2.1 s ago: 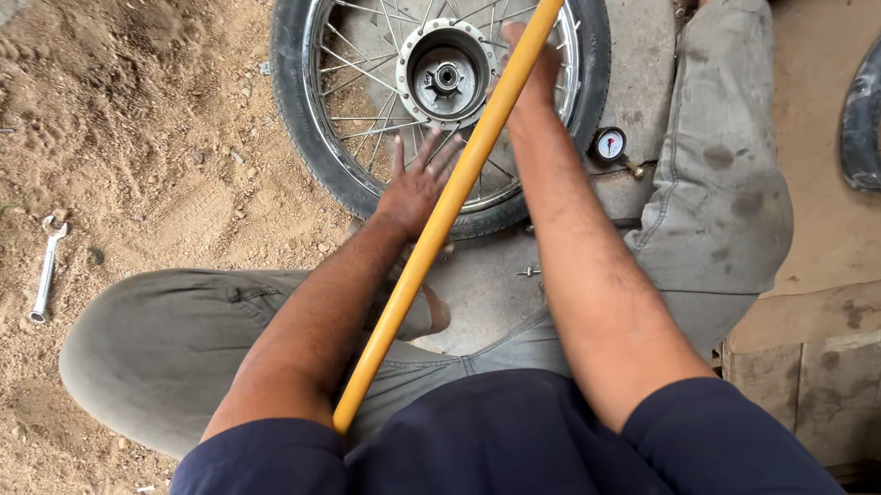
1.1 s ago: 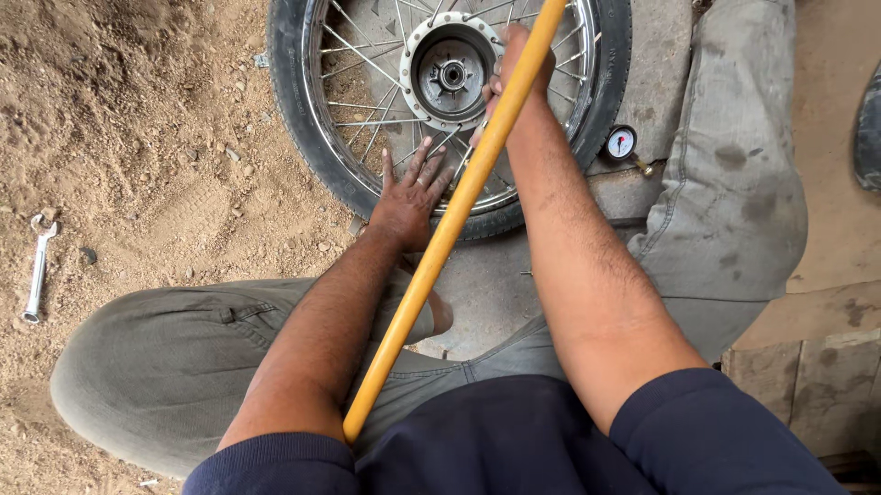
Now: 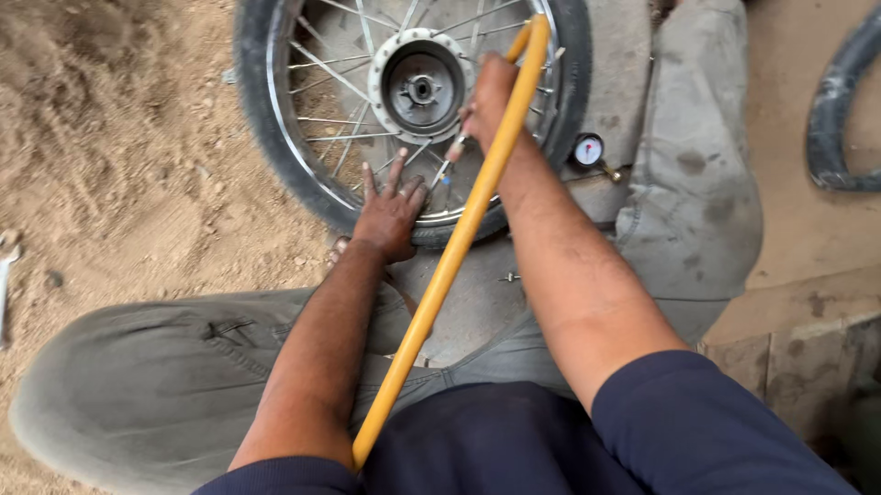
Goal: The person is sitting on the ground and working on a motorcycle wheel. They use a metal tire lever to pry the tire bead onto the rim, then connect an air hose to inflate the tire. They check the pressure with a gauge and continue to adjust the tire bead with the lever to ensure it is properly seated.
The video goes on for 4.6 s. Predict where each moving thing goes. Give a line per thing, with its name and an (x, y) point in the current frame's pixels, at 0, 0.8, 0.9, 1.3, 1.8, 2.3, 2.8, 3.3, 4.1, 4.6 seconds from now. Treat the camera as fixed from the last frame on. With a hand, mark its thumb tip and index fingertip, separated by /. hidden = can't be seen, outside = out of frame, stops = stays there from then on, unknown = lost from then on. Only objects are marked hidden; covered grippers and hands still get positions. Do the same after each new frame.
yellow air hose with metal nozzle: (471, 220) (474, 219) (474, 217) (478, 216) (487, 216) (496, 215) (499, 212) (497, 214) (491, 217) (488, 212)
right hand: (492, 55)/(480, 77) (485, 53)/(472, 70) stops

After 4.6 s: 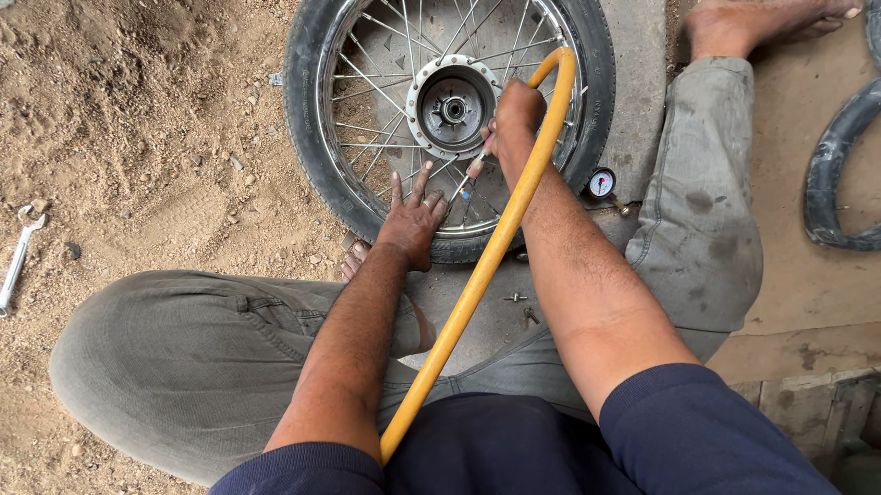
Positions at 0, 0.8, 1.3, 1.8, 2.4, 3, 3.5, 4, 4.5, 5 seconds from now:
yellow air hose with metal nozzle: (505, 234) (505, 236) (505, 236) (504, 235) (501, 233) (488, 244) (397, 329) (322, 374) (375, 233) (375, 233)
round tire pressure gauge: (600, 184) (600, 184) (600, 184) (600, 184) (600, 184) (600, 184) (600, 184) (583, 180) (560, 174) (502, 194)
left hand: (419, 266)/(443, 200) (418, 267)/(444, 201) (419, 269)/(443, 201) (420, 266)/(445, 199) (417, 265)/(442, 198) (467, 266)/(457, 179) (415, 203)/(417, 180) (393, 221)/(392, 208) (449, 272)/(465, 174) (439, 271)/(451, 193)
right hand: (513, 88)/(504, 97) (515, 88)/(505, 98) (515, 88)/(505, 98) (515, 86)/(505, 96) (513, 84)/(502, 97) (499, 73)/(500, 96) (497, 214)/(478, 146) (590, 184)/(618, 160) (560, 143)/(555, 153) (508, 165)/(504, 184)

